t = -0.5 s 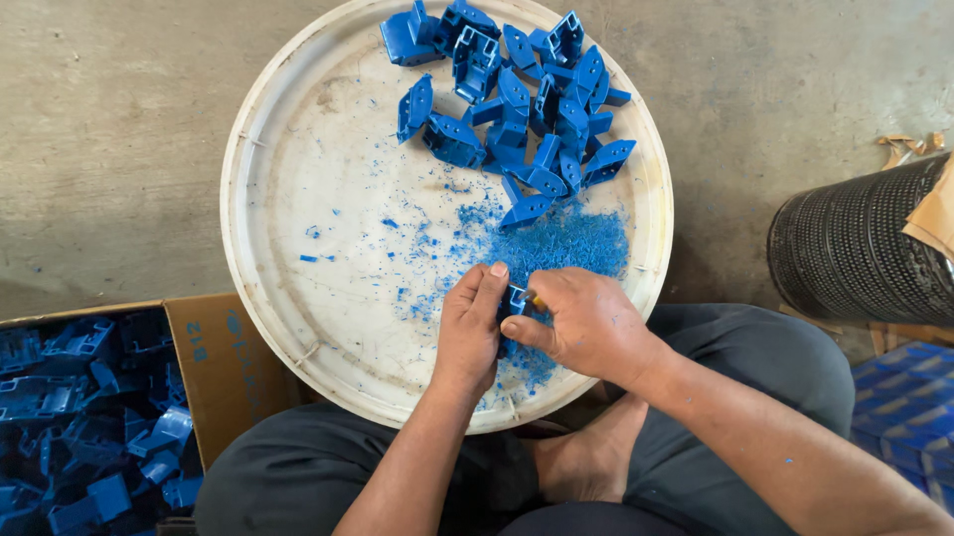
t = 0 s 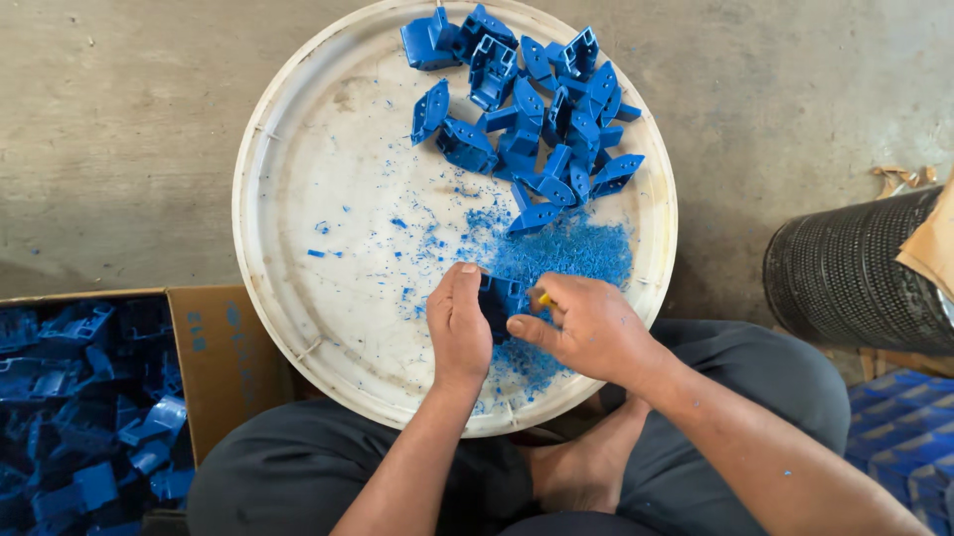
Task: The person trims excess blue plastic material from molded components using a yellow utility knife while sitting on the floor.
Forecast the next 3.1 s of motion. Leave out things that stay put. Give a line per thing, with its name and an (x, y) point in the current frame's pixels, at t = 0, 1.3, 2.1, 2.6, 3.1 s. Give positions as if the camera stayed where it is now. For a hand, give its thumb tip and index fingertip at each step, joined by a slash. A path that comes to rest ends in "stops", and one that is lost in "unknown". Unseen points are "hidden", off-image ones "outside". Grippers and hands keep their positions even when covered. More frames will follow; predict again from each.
left hand: (468, 267)/(485, 293) (495, 267)/(489, 282) (500, 266)/(498, 274) (499, 261)/(506, 286) (508, 266)/(508, 291)
right hand: (509, 333)/(541, 308) (504, 325)/(535, 305) (504, 327)/(545, 325) (505, 343)/(538, 293) (502, 367)/(544, 304)

